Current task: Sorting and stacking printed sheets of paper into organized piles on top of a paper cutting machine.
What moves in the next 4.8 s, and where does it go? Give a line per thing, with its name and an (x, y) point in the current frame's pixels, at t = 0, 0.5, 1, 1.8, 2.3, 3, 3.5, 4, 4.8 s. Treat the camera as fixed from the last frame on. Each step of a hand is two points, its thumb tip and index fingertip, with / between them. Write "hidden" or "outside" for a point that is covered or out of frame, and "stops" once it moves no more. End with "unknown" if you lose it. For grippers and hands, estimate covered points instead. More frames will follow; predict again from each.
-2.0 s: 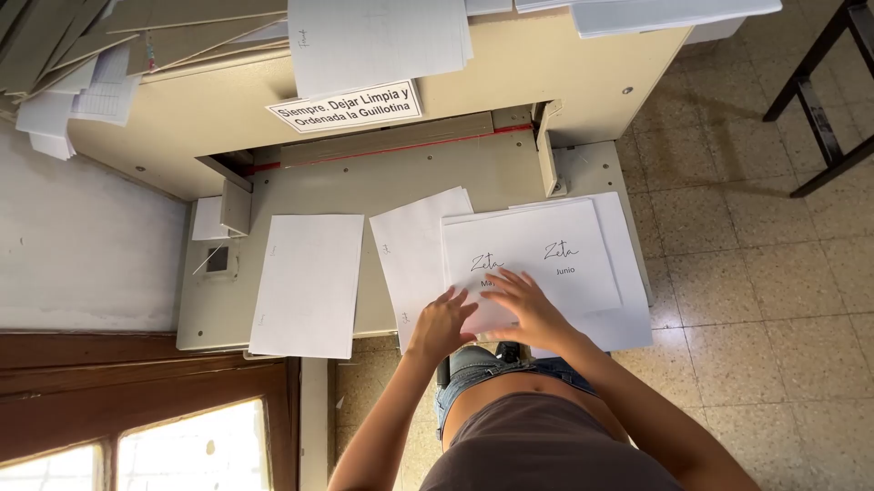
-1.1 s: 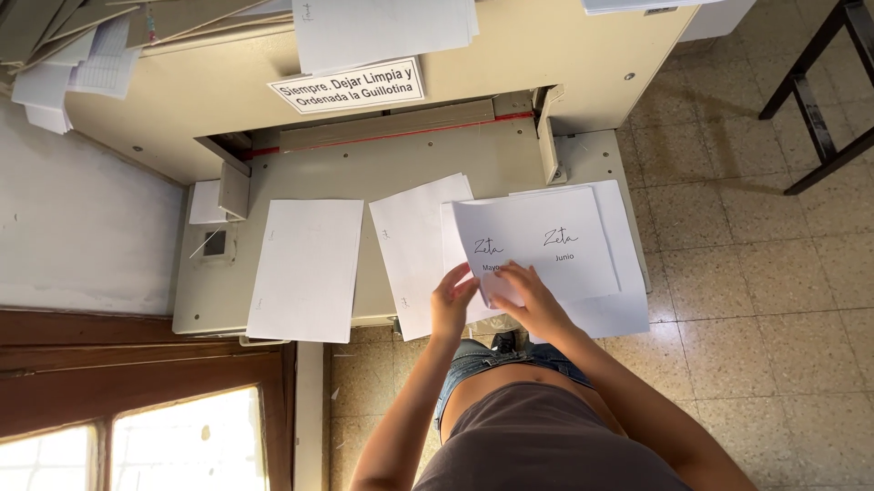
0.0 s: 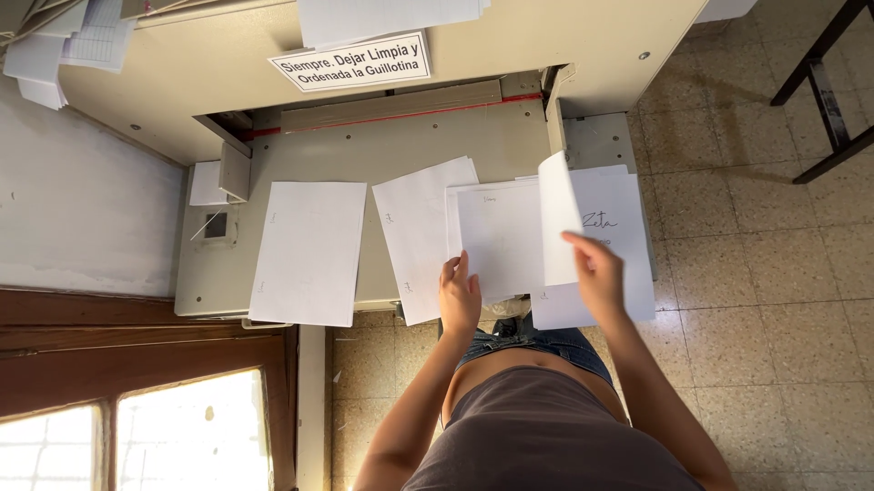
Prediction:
left hand: (473, 279)/(465, 254) (484, 261)/(488, 257) (491, 257)/(496, 255) (490, 260)/(494, 257) (491, 262)/(493, 260) (488, 259)/(494, 254) (483, 257)/(493, 255) (478, 266)/(482, 259) (491, 248)/(498, 251)
right hand: (577, 249)/(562, 233) (502, 270)/(499, 252) (484, 274)/(498, 250) (492, 268)/(502, 249) (491, 268)/(504, 243) (512, 264)/(505, 243) (524, 260)/(522, 245) (532, 254)/(534, 242) (535, 265)/(531, 251)

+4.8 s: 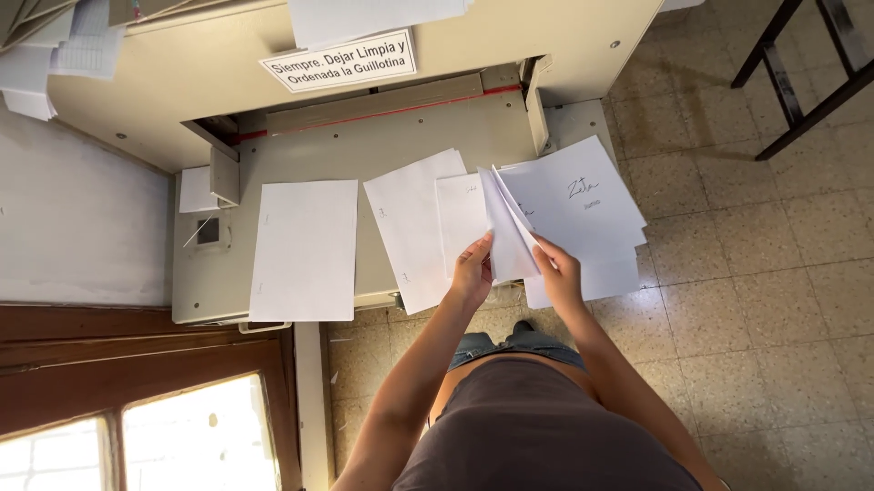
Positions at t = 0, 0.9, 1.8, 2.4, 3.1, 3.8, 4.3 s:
white sheets with Zeta Mayo/Junio cover: (557, 211) (570, 214) (575, 214) (572, 212) (562, 213) stops
left hand: (489, 235)/(496, 237) (538, 254)/(540, 248) (541, 235)/(538, 235) (552, 232)/(541, 231) (536, 231)/(536, 232) (470, 251)/(454, 240) (516, 239)/(516, 234)
right hand: (535, 246)/(530, 233) (542, 245)/(542, 234) (550, 240)/(548, 228) (558, 236)/(551, 232) (546, 251)/(545, 231) (542, 248)/(542, 233) (513, 254)/(519, 233)

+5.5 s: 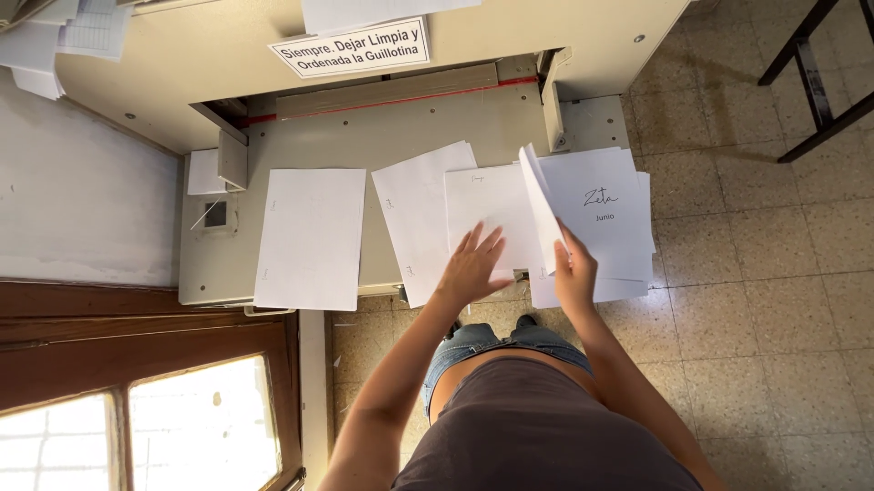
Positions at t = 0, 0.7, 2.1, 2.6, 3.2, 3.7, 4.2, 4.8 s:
white sheets with Zeta Mayo/Junio cover: (574, 213) (575, 211) (576, 195) (544, 208) (558, 205) (563, 211) stops
left hand: (511, 285)/(503, 243) (487, 270)/(490, 261) (497, 284)/(498, 257) (482, 273)/(490, 260) (461, 258)/(459, 260) (466, 220)/(468, 222) (536, 218)/(509, 186) (468, 212)/(484, 214)
right hand: (556, 244)/(557, 217) (561, 240)/(561, 219) (576, 225)/(573, 233) (518, 237)/(516, 225) (527, 242)/(529, 229) (533, 230)/(538, 228) stops

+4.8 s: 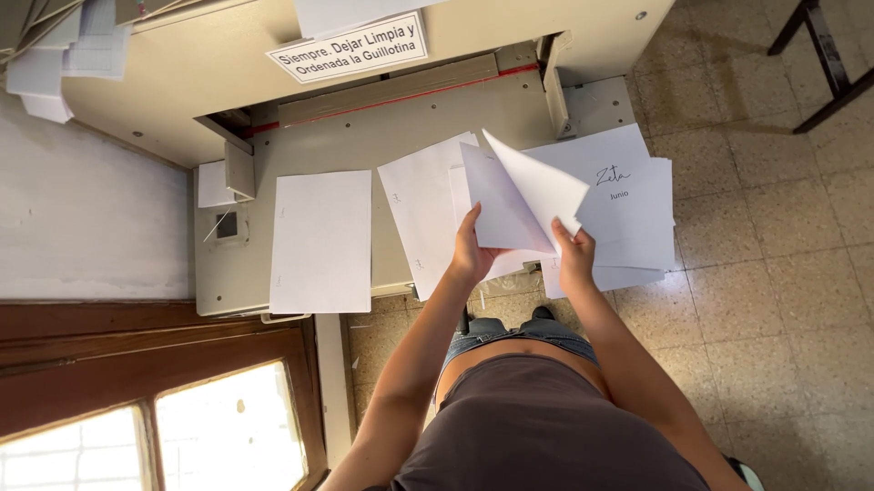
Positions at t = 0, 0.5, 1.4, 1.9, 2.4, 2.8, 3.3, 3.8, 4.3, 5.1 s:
white sheets with Zeta Mayo/Junio cover: (579, 194) (572, 197) (594, 188) (595, 188) (597, 190) (589, 189) (580, 187) (571, 186) (544, 204) (558, 145)
left hand: (479, 202)/(495, 203) (499, 199)/(523, 200) (484, 235)/(473, 217) (520, 236)/(482, 210) (561, 208)/(553, 216) (503, 221)/(497, 216) (479, 249)/(475, 229) (473, 250)/(430, 223) (481, 219)/(472, 202) (489, 191)/(488, 186)
right hand: (553, 216)/(556, 214) (516, 244)/(522, 206) (574, 198)/(574, 196) (573, 204)/(572, 200) (568, 202)/(562, 203) (554, 217)/(543, 225) (560, 213)/(553, 219) (555, 200)/(548, 206) (491, 268)/(475, 238) (616, 165)/(635, 143)

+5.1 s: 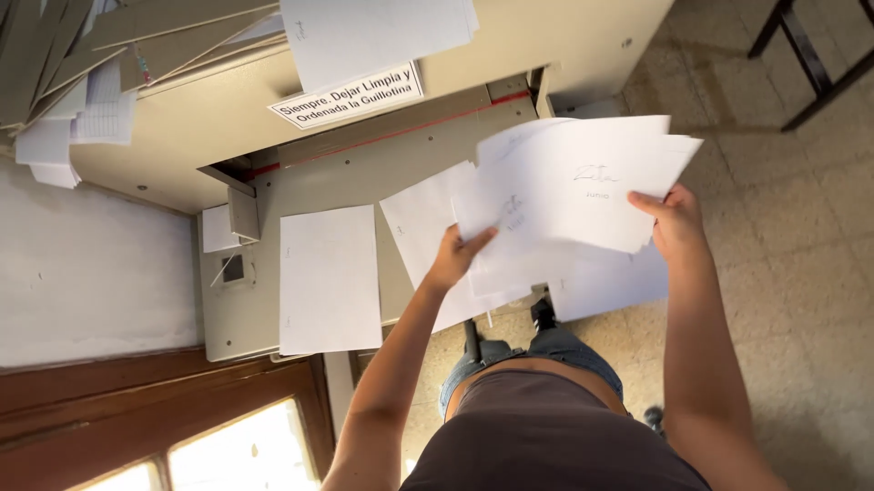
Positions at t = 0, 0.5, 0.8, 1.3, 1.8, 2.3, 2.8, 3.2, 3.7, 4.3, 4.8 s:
white sheets with Zeta Mayo/Junio cover: (567, 188) (594, 224) (595, 214) (636, 200) outside outside outside stops
white Zeta Agosto/Julio sheet: hidden (664, 237) (664, 237) (664, 237) (664, 237) (664, 237) (598, 225) (611, 221) (615, 220) (613, 218) (623, 214)
left hand: (500, 233)/(499, 227) (505, 240)/(497, 224) (522, 238)/(499, 229) (543, 217)/(530, 226) (501, 271)/(475, 263) (499, 274)/(481, 258) (500, 270)/(476, 260) (553, 248)/(544, 252) (544, 253)/(508, 243) (558, 252)/(519, 241) (558, 240)/(524, 239)
right hand: (623, 199)/(639, 176) (617, 237)/(616, 221) (617, 230)/(623, 216) (632, 207)/(636, 182) outside outside (541, 238)/(531, 235) (526, 226)/(520, 246) (515, 239)/(523, 253) (527, 229)/(520, 234) (529, 235)/(519, 234)

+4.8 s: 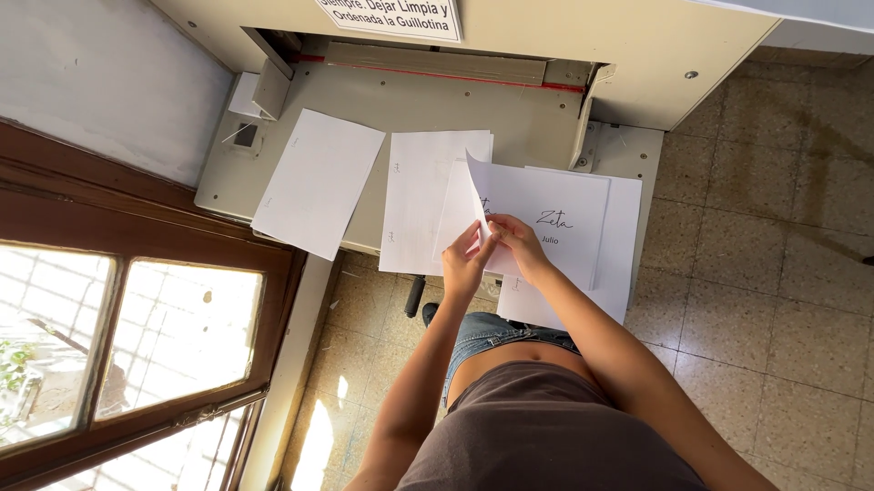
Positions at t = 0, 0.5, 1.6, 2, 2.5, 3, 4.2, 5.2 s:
white Zeta Agosto/Julio sheet: (533, 224) (529, 223) (525, 219) (536, 205) (566, 194) (508, 212) (523, 189) (508, 206)
white Zeta Septiembre/Octubre sheet: hidden hidden hidden (493, 219) (447, 209) (232, 209) (217, 186) (217, 186)
left hand: (504, 233)/(481, 220) (490, 234)/(479, 221) (495, 237)/(477, 219) (452, 244)/(447, 235) (388, 251)/(382, 246) (246, 279)/(239, 292) (448, 267)/(451, 228) (448, 248)/(441, 243)
right hand: (490, 220)/(485, 216) (490, 224)/(486, 212) (494, 223)/(489, 224) (555, 210)/(560, 214) (605, 207)/(602, 217) (505, 229)/(508, 233) (560, 246)/(559, 239) (476, 248)/(484, 217)

